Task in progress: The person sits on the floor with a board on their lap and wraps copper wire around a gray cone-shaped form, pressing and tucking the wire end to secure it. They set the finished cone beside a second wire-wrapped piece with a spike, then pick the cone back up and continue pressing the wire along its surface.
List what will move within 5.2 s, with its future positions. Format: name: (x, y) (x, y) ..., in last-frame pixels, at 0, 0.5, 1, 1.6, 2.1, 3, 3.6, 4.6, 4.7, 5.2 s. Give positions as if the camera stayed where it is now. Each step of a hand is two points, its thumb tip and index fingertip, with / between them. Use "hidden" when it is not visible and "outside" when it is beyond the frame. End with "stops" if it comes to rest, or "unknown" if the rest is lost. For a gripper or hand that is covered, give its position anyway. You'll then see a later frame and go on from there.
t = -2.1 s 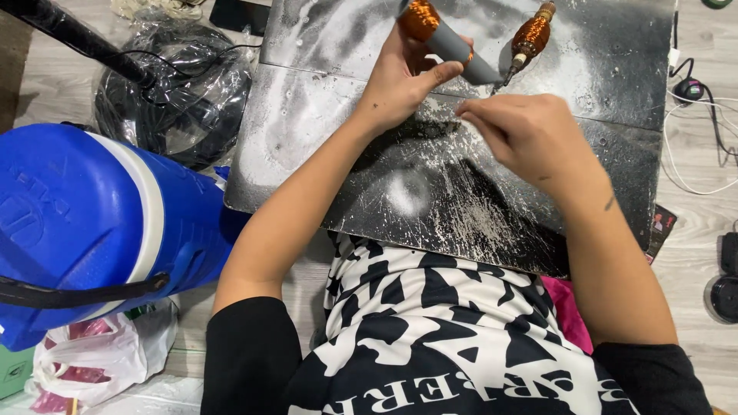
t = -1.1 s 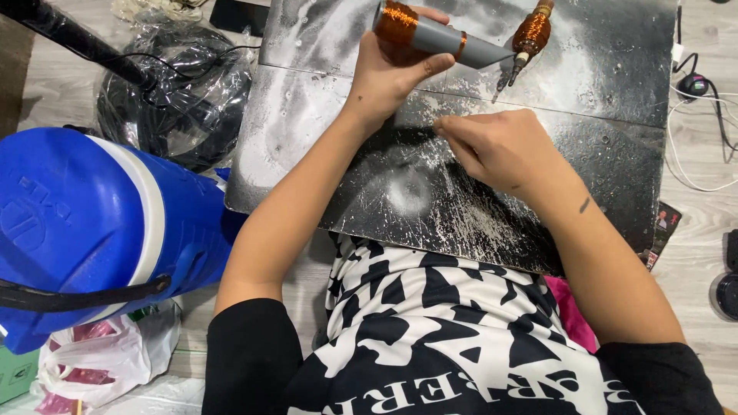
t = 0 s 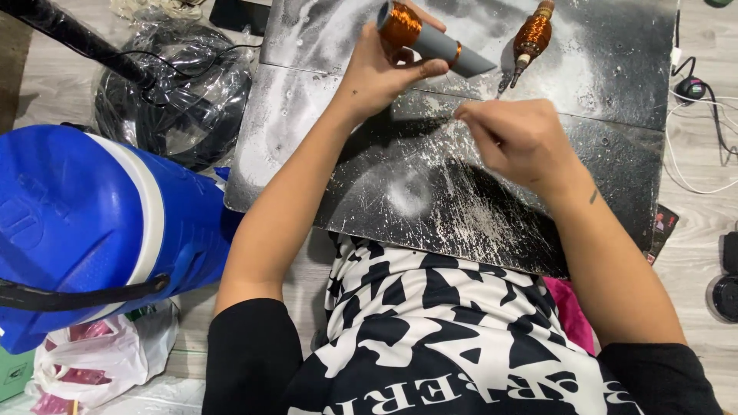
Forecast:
gray pipe wrapped with copper wire: (434, 41) (459, 93) (439, 63) (436, 54) (446, 105) (456, 87) (450, 57) (441, 51) stops
left hand: (451, 74)/(441, 34) (465, 133)/(466, 86) (452, 93)/(448, 57) (452, 86)/(442, 46) (446, 145)/(455, 101) (461, 123)/(463, 77) (457, 96)/(456, 47) (452, 88)/(446, 38) stops
right hand: (467, 114)/(458, 118) (489, 91)/(477, 84) (488, 98)/(474, 96) (445, 141)/(436, 148) (484, 107)/(467, 105) (513, 74)/(500, 76) (456, 128)/(438, 132) (482, 98)/(477, 61) (482, 98)/(473, 59) (477, 100)/(505, 34)

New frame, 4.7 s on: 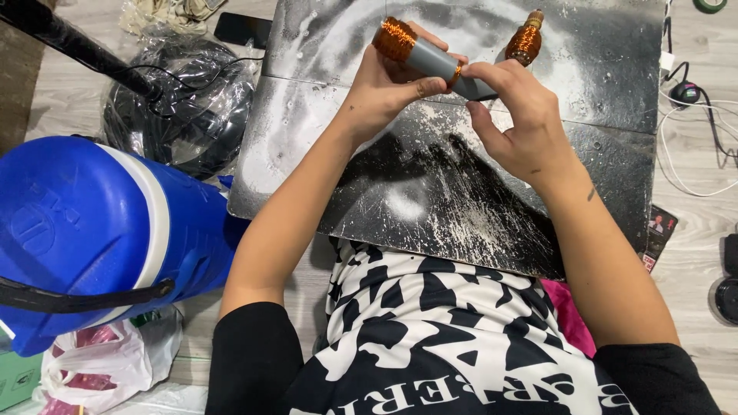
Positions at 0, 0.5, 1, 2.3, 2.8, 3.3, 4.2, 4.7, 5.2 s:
gray pipe wrapped with copper wire: (434, 60) (437, 58) (437, 44) (461, 65) (452, 64) (446, 71) (338, 89) (288, 63) (275, 65)
left hand: (445, 95)/(441, 47) (446, 90)/(438, 44) (447, 67)/(439, 36) (453, 79)/(479, 43) (451, 96)/(472, 34) (450, 103)/(465, 51) (322, 100)/(334, 68) (289, 83)/(277, 37) (281, 99)/(264, 47)
right hand: (476, 104)/(466, 68) (472, 106)/(496, 42) (442, 115)/(437, 112) (483, 85)/(485, 83) (478, 93)/(480, 92) (470, 113)/(469, 107) (642, 318)/(649, 310) (553, 322)/(584, 317) (572, 299)/(616, 296)

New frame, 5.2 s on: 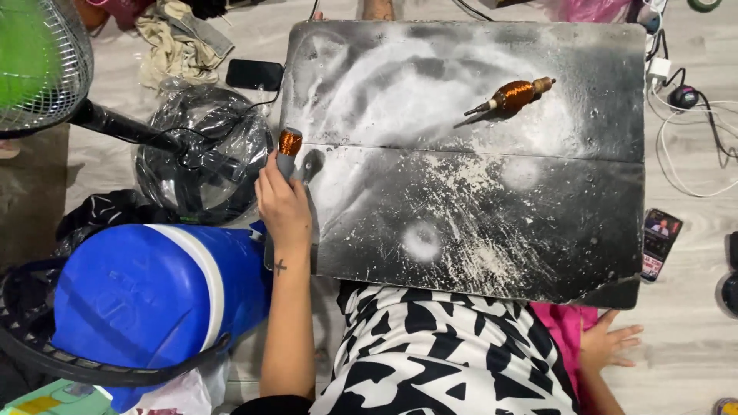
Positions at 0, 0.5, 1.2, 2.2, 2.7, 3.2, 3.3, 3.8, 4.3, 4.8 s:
gray pipe wrapped with copper wire: (285, 161) (282, 175) (270, 187) (347, 130) (406, 112) (416, 116) (423, 115) (412, 105) stops
black paint-stained lap table: (461, 153) (461, 153) (447, 161) (452, 170) stops
left hand: (293, 184)/(275, 151) (287, 197)/(270, 168) (282, 203)/(260, 180) (369, 155)/(346, 108) (418, 135)/(427, 89) (419, 134)/(427, 99) (421, 131)/(429, 99) (414, 124)/(426, 94) (412, 120)/(413, 96) (417, 122)/(416, 97)
right hand: (575, 316)/(617, 310) (680, 232)/(672, 215) (603, 219)/(626, 184) (408, 237)/(400, 235) (434, 131)/(434, 129) (444, 137)/(443, 133) (445, 135)/(443, 132) (439, 134)/(437, 129) (434, 126)/(431, 125) (432, 128)/(429, 127)

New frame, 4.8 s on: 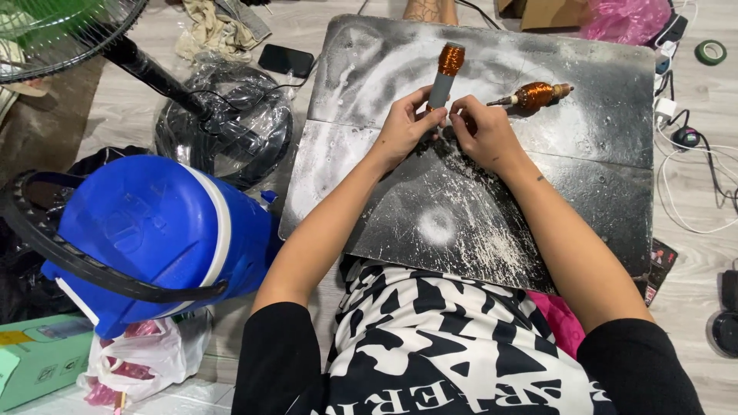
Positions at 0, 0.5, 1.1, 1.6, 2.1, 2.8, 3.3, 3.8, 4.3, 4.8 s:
gray pipe wrapped with copper wire: (442, 88) (442, 86) (442, 92) (446, 100) (439, 85) (454, 104) (449, 97) (456, 104) (457, 107) (454, 94)
left hand: (443, 108)/(445, 86) (439, 102)/(449, 77) (450, 102)/(455, 86) (449, 114)/(455, 90) (451, 104)/(443, 75) (454, 120)/(455, 93) (462, 117)/(459, 86) (460, 122)/(464, 87) (458, 123)/(464, 91) (461, 115)/(460, 81)
right hand: (455, 116)/(454, 114) (462, 113)/(465, 110) (474, 114)/(475, 111) (469, 123)/(458, 119) (450, 141)/(443, 139) (461, 127)/(451, 132) (475, 115)/(468, 114) (482, 110)/(476, 104) (471, 112)/(483, 96) (462, 123)/(462, 100)

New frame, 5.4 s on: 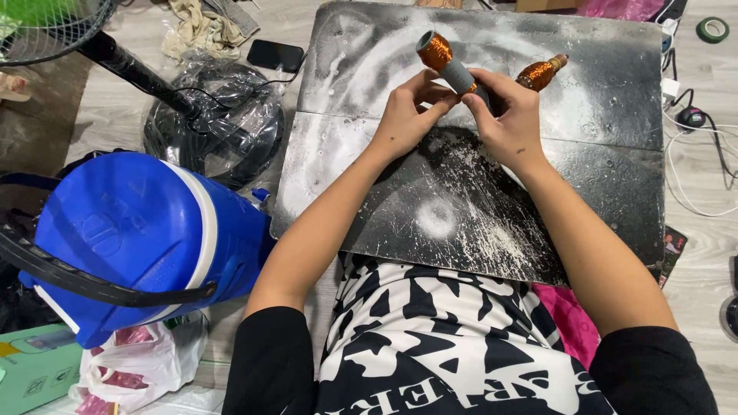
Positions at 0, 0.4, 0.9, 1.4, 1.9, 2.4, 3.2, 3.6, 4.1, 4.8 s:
gray pipe wrapped with copper wire: (458, 76) (454, 74) (454, 77) (465, 77) (458, 88) (464, 97) (468, 102) (456, 108) (575, 194) (562, 198)
black paint-stained lap table: (475, 131) (475, 131) (475, 131) (475, 131) (475, 131) (475, 131) (475, 131) (475, 131) (505, 130) (496, 129)
blue water cooler jug: (143, 240) (143, 240) (143, 240) (143, 240) (117, 258) (85, 270) (61, 257) (57, 251) (87, 260) (87, 260)
copper wire spool with spike: (536, 76) (536, 76) (536, 76) (536, 76) (536, 76) (536, 76) (536, 76) (536, 76) (575, 73) (559, 76)
left hand: (454, 102)/(454, 76) (450, 102)/(454, 92) (447, 104)/(453, 93) (387, 111)/(384, 93) (247, 188)/(240, 187) (227, 200)/(225, 202) (228, 238)/(212, 210) (235, 207)/(221, 192) (319, 178)/(302, 158) (318, 179)/(308, 164)
right hand: (466, 98)/(465, 69) (464, 100)/(461, 70) (464, 100)/(461, 71) (465, 104)/(468, 73) (464, 114)/(465, 87) (470, 121)/(470, 94) (470, 123)/(475, 102) (466, 126)/(468, 104) (584, 212)/(588, 182) (579, 216)/(579, 184)

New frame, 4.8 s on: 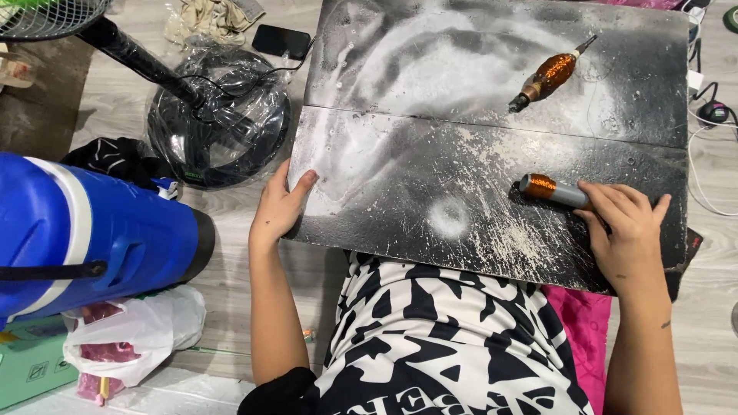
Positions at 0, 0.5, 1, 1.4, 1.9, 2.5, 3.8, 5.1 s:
gray pipe wrapped with copper wire: (565, 195) (558, 188) (540, 170) (537, 152) (531, 144) (530, 151) (555, 147) (555, 147)
black paint-stained lap table: (490, 127) (489, 128) (489, 129) (480, 125) (475, 105) (477, 99) (486, 105) (486, 105)
copper wire spool with spike: (553, 73) (550, 76) (547, 79) (540, 77) (530, 57) (534, 48) (548, 54) (548, 54)
left hand: (312, 177)/(304, 161) (311, 179)/(305, 161) (313, 173)/(302, 162) (311, 164)/(305, 156) (313, 148)/(303, 142) (311, 145)/(300, 136) (349, 269)/(334, 253) (293, 183)/(293, 166)
right hand: (579, 215)/(580, 183) (571, 208)/(572, 178) (564, 195)/(564, 169) (558, 189)/(558, 163) (551, 172)/(551, 146) (549, 165)/(560, 140) (550, 295)/(572, 273) (678, 199)/(675, 171)

